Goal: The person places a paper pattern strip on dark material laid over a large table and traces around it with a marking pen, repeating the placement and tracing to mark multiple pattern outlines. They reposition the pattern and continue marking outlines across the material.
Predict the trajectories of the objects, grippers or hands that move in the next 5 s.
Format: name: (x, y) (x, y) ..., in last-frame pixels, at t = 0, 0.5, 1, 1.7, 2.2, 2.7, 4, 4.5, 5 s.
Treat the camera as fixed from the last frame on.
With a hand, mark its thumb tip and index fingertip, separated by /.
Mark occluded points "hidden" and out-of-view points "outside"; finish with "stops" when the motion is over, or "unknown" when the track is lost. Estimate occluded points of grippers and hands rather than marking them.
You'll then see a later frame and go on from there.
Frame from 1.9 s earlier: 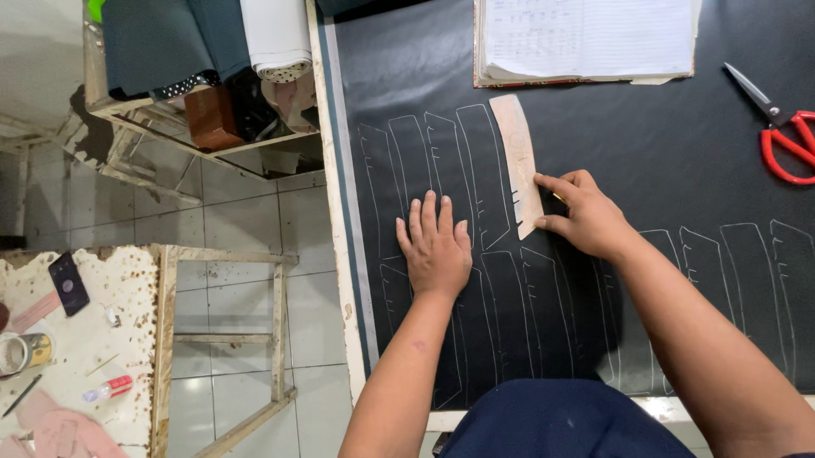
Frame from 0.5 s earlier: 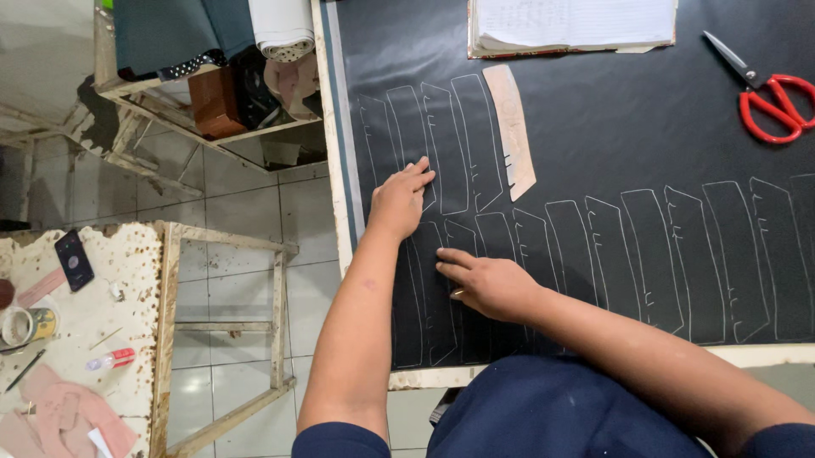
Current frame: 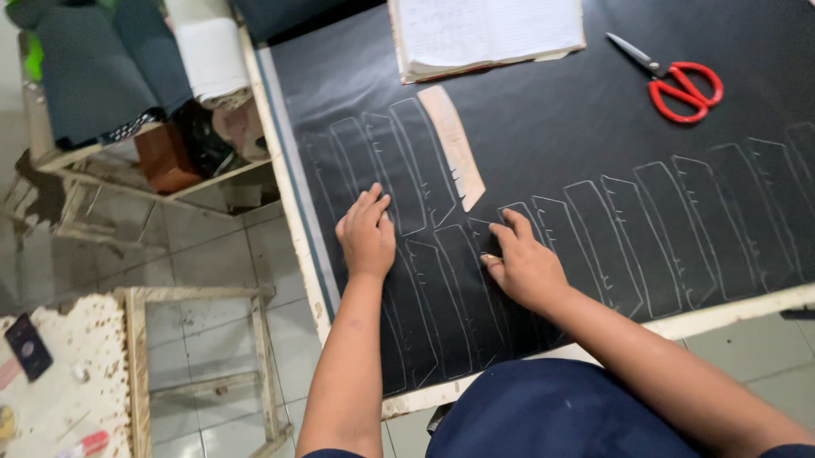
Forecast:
thin gold marking pen: (489, 261) (557, 236) (638, 203) (721, 180) (812, 151) outside hidden (526, 201) (543, 192)
left hand: (384, 217)/(387, 199) (380, 222)/(381, 204) (371, 224)/(373, 207) (352, 233)/(348, 217) (346, 247)/(337, 224) (332, 255)/(318, 221) (358, 254)/(344, 229) (377, 235)/(364, 210) (398, 225)/(385, 199)
right hand: (486, 261)/(496, 225) (541, 229)/(566, 198) (623, 198)/(651, 175) (716, 172)/(742, 157) (788, 153)/(814, 144) outside (744, 101)/(751, 84) (519, 202)/(519, 174) (536, 193)/(536, 167)

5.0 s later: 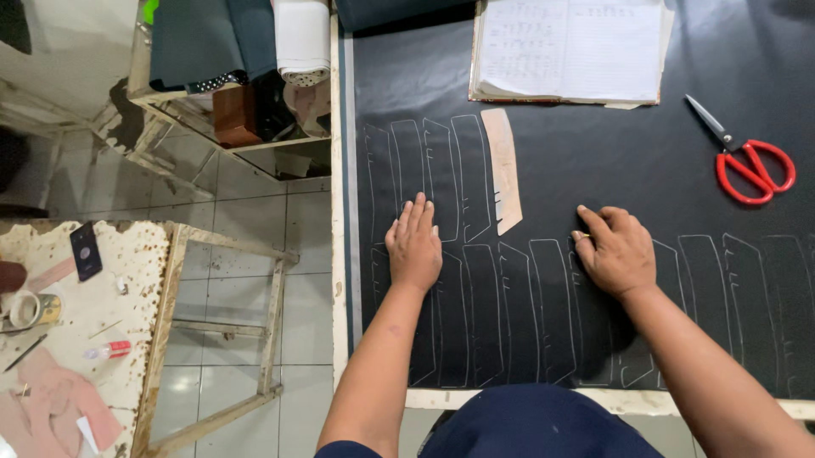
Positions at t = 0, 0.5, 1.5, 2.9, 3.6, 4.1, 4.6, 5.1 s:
tan notched paper pattern strip: (504, 169) (504, 169) (504, 169) (530, 160) (535, 180) (517, 175) stops
thin gold marking pen: (583, 235) (589, 240) (591, 246) hidden hidden (551, 205) (549, 207) (548, 188)
left hand: (434, 231)/(428, 204) (435, 237)/(430, 217) (475, 216)/(471, 188) stops
right hand: (576, 234)/(582, 209) (582, 236)/(587, 212) (582, 244)/(588, 218) (533, 206)/(556, 187) (550, 207)/(559, 203) (530, 208)/(541, 200) (526, 209)/(536, 203) (530, 203)/(530, 195)

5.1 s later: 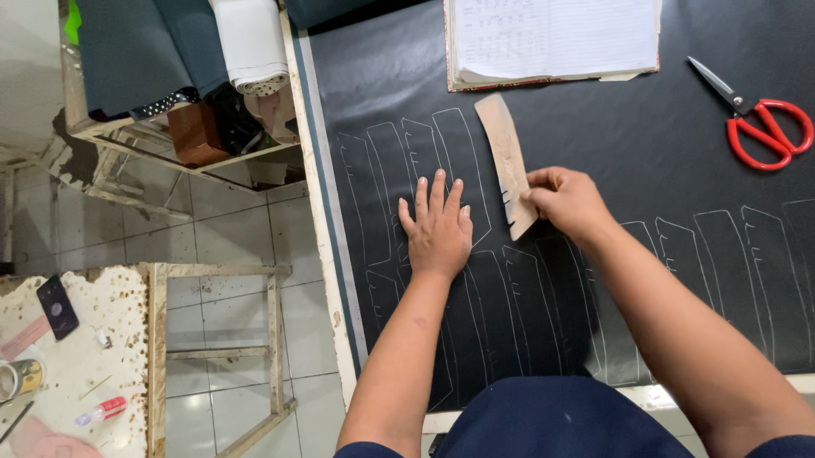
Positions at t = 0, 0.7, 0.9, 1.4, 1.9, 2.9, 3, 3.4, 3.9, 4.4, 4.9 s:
thin gold marking pen: (542, 171) (539, 142) (538, 159) (537, 200) (535, 200) (514, 184) (517, 184) (522, 186) (541, 197) stops
right hand: (525, 190)/(524, 181) (514, 156)/(521, 142) (519, 168)/(520, 149) (525, 229)/(518, 184) (520, 229)/(517, 182) (495, 201)/(522, 164) (495, 201)/(523, 165) (500, 199)/(524, 169) (527, 230)/(519, 182) (523, 232)/(522, 179) (521, 232)/(520, 179)

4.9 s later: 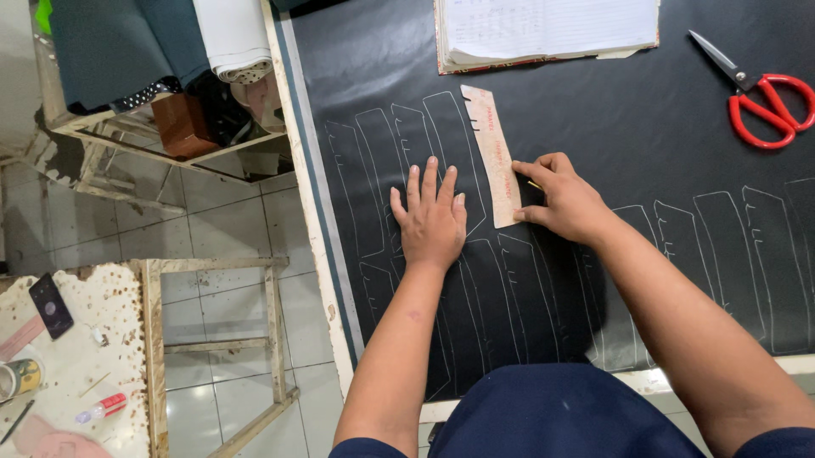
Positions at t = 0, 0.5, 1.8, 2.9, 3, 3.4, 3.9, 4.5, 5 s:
thin gold marking pen: (534, 184) (532, 186) (532, 189) (548, 131) (535, 147) (492, 206) (485, 168) (476, 124) (473, 106)
left hand: (461, 200)/(452, 169) (471, 200)/(452, 171) (494, 224)/(473, 171) (528, 204)/(509, 175) (533, 220)/(520, 191) (558, 224)/(552, 191) (552, 214)/(543, 186) (527, 189)/(509, 173) (526, 190)/(511, 177)
right hand: (518, 218)/(516, 163) (517, 218)/(516, 165) (516, 220)/(515, 166) (534, 146)/(529, 143) (521, 147)/(517, 144) (485, 219)/(490, 215) (489, 181)/(490, 183) (478, 125)/(484, 124) (474, 111)/(478, 111)

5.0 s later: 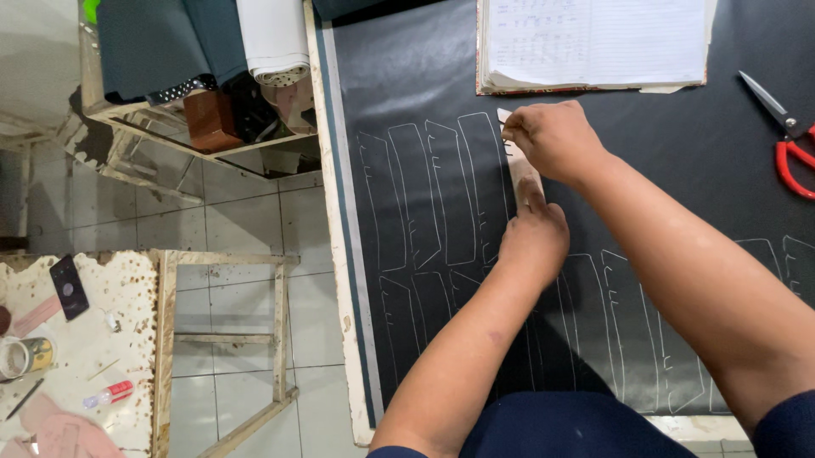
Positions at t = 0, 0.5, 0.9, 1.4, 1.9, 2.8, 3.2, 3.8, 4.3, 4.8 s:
tan notched paper pattern strip: (523, 177) (523, 175) (524, 173) (524, 177) (526, 178) (524, 180) (530, 151) (564, 178) (556, 175) (555, 173)
thin gold marking pen: (506, 127) (508, 117) (519, 116) (534, 115) (557, 240) (567, 196) (574, 175) (593, 146) hidden hidden
left hand: (552, 216)/(538, 201) (548, 223)/(542, 220) (550, 222)/(541, 221) (532, 230)/(532, 199) (534, 234)/(531, 193) (529, 235)/(521, 201) (531, 228)/(502, 193) (538, 228)/(524, 189) (551, 243)/(543, 185) (551, 240)/(543, 183)
right hand: (506, 132)/(510, 132) (507, 114)/(510, 114) (498, 100)/(503, 99) (534, 113)/(537, 108) (563, 246)/(562, 240) (556, 199)/(553, 187) (558, 177)/(555, 172) (577, 158)/(593, 143) (578, 226)/(575, 185) (578, 223)/(574, 182)

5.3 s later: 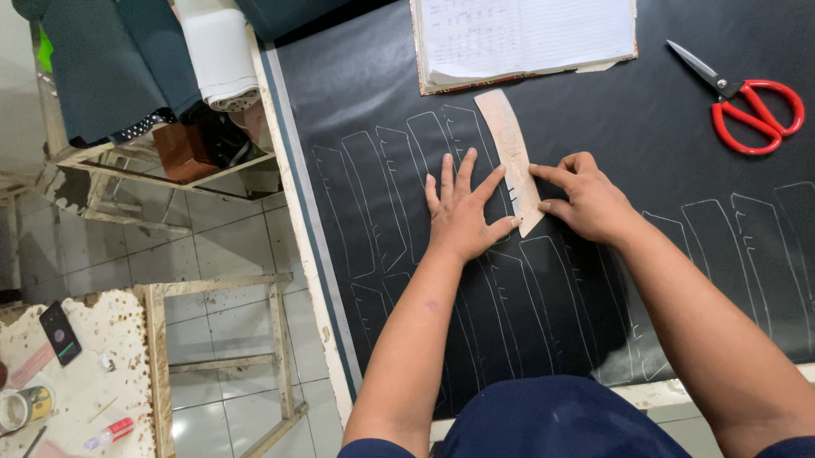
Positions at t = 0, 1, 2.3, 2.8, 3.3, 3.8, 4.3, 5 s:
thin gold marking pen: hidden hidden (513, 205) (513, 187) (500, 157) (503, 118) (506, 82) (553, 211)
left hand: (516, 226)/(503, 171) (517, 225)/(504, 169) (564, 233)/(550, 225) (560, 225)/(548, 223) (542, 215)/(537, 205) (530, 206)/(538, 197) (529, 204)/(540, 194) (525, 210)/(524, 176)
right hand: (541, 207)/(533, 168) (540, 207)/(534, 169) (506, 199)/(514, 194) (510, 181)/(516, 178) (495, 154)/(504, 151) (475, 89)/(480, 86) (504, 73)/(509, 71) (561, 211)/(560, 205)

